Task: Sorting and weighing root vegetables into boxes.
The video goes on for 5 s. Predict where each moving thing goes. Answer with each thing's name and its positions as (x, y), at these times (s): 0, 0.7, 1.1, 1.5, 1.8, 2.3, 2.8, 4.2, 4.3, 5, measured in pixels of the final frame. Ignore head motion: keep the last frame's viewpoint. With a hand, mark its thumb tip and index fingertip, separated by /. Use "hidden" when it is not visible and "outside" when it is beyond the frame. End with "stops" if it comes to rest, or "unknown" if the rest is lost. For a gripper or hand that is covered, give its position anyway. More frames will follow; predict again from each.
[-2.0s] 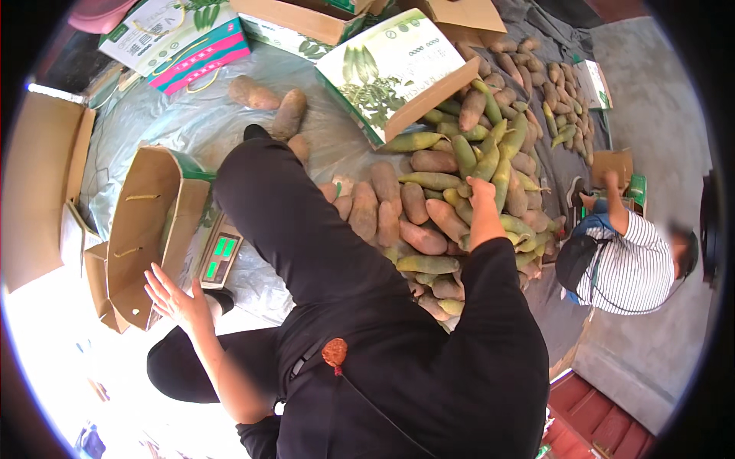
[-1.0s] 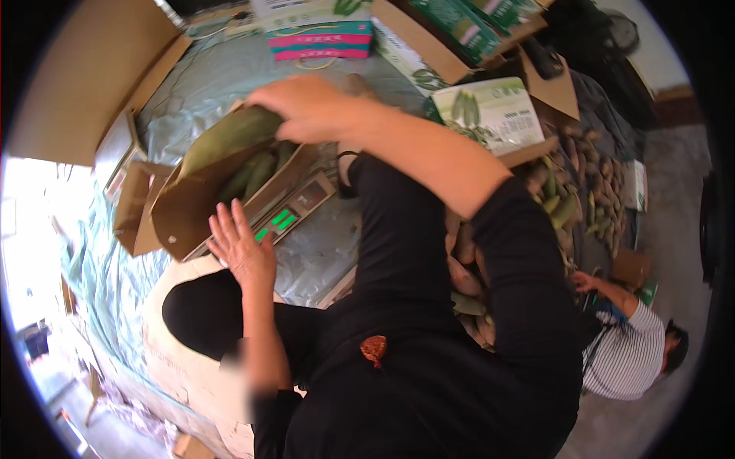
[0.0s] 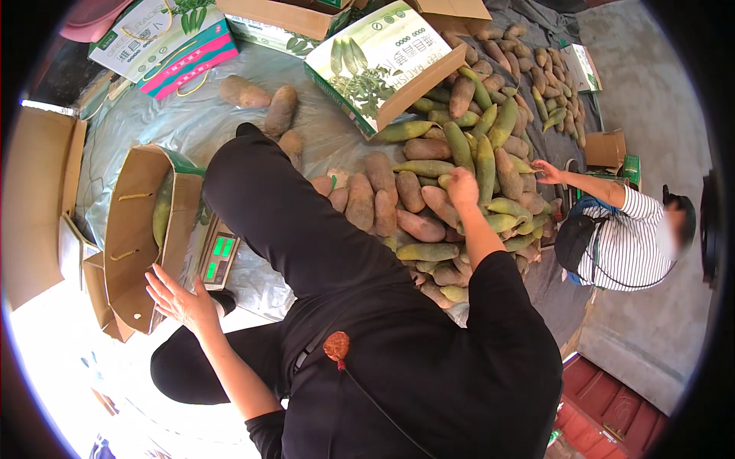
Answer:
long tapered green radish: (485, 170) (485, 163) (466, 139) (361, 49) (149, 144) (162, 207) stops
thick green radish: (458, 147) (458, 147) hidden hidden hidden hidden (459, 145) (417, 79) (365, 34) (149, 244)
right hand: (451, 180)/(452, 175) (475, 182)/(485, 186) (461, 159)/(464, 159) (384, 94)/(385, 68) (175, 154)/(147, 122) (215, 120)/(208, 98) (455, 180)/(462, 166) (426, 86)/(440, 48) (377, 38)/outside (121, 242)/(116, 200)

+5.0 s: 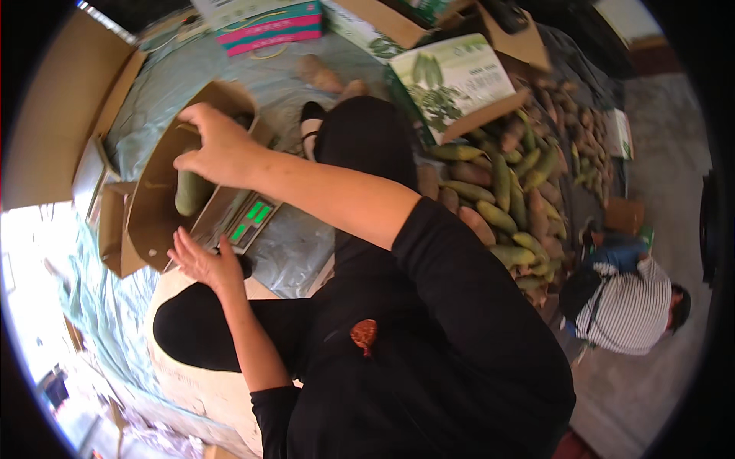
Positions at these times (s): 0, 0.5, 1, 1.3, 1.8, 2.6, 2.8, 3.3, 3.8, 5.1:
thick green radish: (189, 184) (202, 194) stops
smooth long green radish: (501, 181) (501, 181) (501, 181) (501, 181) (502, 184) (444, 58) (319, 33) (244, 164) stops
right hand: (182, 161)/(189, 118) (455, 117)/(457, 106) (483, 212)/(484, 201) (481, 216)/(478, 203) (490, 222)/(489, 214) (487, 64)/(500, 43) (367, 16)/outside (357, 52)/(354, 38) (463, 183)/(465, 177) (488, 204)/(497, 199)

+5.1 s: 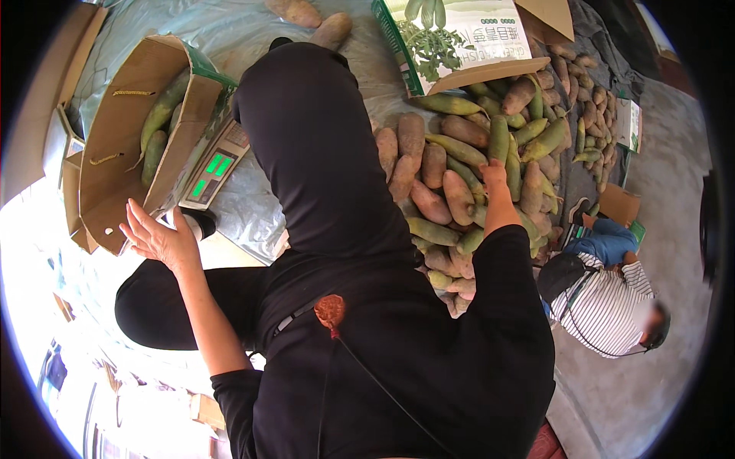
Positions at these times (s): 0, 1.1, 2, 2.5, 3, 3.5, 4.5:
open cardboard gift box with yellow handles: (149, 138) (149, 138) (149, 138) (149, 138) (149, 138) (150, 139) (164, 115)
pale dusty green radish: (457, 149) (467, 147) (131, 66) (146, 176) (146, 176) (146, 176) (162, 162)
left hand: (173, 208)/(129, 199) (184, 200)/(137, 192) (149, 219)/(108, 232) (105, 258)/(82, 258) (88, 258)/(73, 250) (100, 240)/(106, 238) (118, 218)/(122, 213)
right hand: (479, 164)/(490, 159) (478, 154)/(489, 150) outside (156, 25)/(167, 6) (192, 13)/(204, 0) (199, 30)/(222, 20) (207, 28)/(217, 25)

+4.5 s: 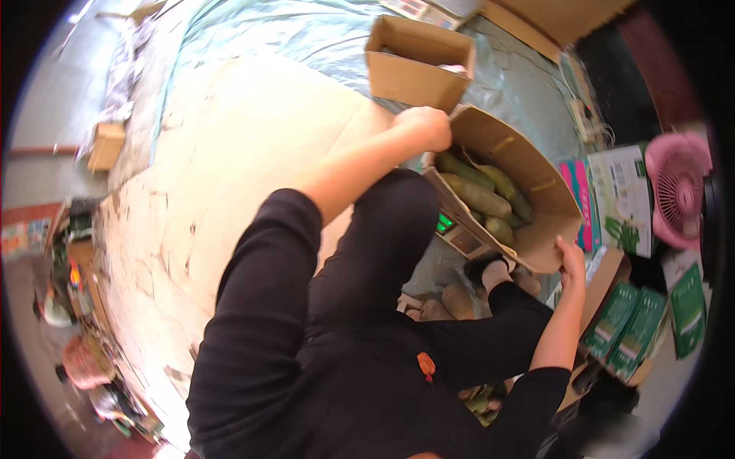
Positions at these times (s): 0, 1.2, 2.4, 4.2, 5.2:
open cardboard gift box with yellow handles: (503, 189) (266, 221) (250, 241) hidden hidden
long tapered green radish: (505, 189) (279, 198) (268, 218) hidden hidden
thick green radish: (464, 171) (250, 221) (242, 231) hidden hidden
smooth long green radish: (498, 231) (298, 232) (282, 257) hidden hidden
pale dusty green radish: (475, 196) (255, 237) (246, 246) hidden hidden
left hand: (437, 137)/(432, 134) (202, 238)/(199, 243) (235, 277)/(241, 274) (384, 71)/(392, 68) (386, 77)/(395, 70)
right hand: (559, 236)/(556, 235) (324, 221)/(339, 201) (524, 213)/(520, 218) (525, 214)/(527, 198) (526, 217)/(528, 199)

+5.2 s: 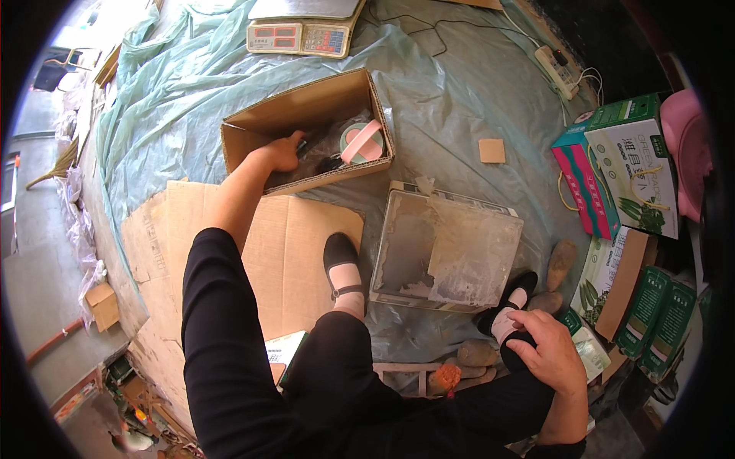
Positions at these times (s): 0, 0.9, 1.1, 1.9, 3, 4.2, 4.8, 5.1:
left hand: (294, 159)/(302, 137) (287, 155)/(305, 129) (297, 161)/(304, 141) (310, 145)/(303, 150) (312, 137)/(303, 150) (312, 135)/(306, 147) (286, 175)/(295, 138) (282, 173)/(293, 137)

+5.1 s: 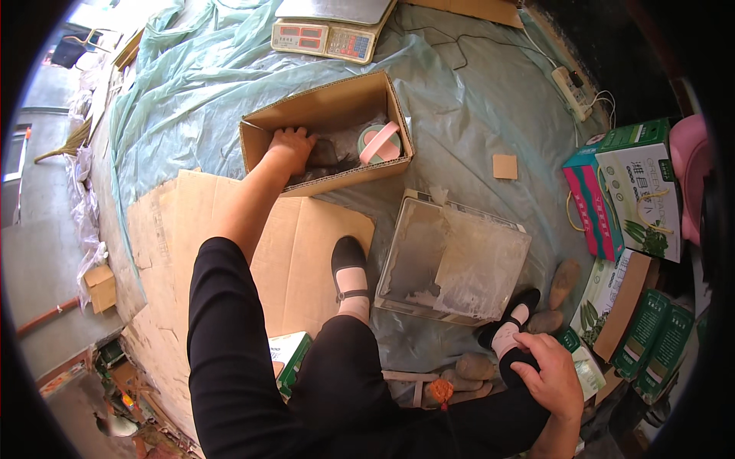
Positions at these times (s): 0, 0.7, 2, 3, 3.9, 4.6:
white and green printed gift box: hidden hidden (574, 436) (568, 387) outside hidden
left hand: (299, 171)/(313, 136) (297, 145)/(301, 125) (339, 336)/(338, 314) (276, 365)/(262, 334) (409, 445)/(423, 425) outside
right hand: (516, 369)/(522, 339) (515, 383)/(522, 354) (581, 408)/(594, 388) (542, 388)/(533, 373) (537, 447)/(539, 445) outside

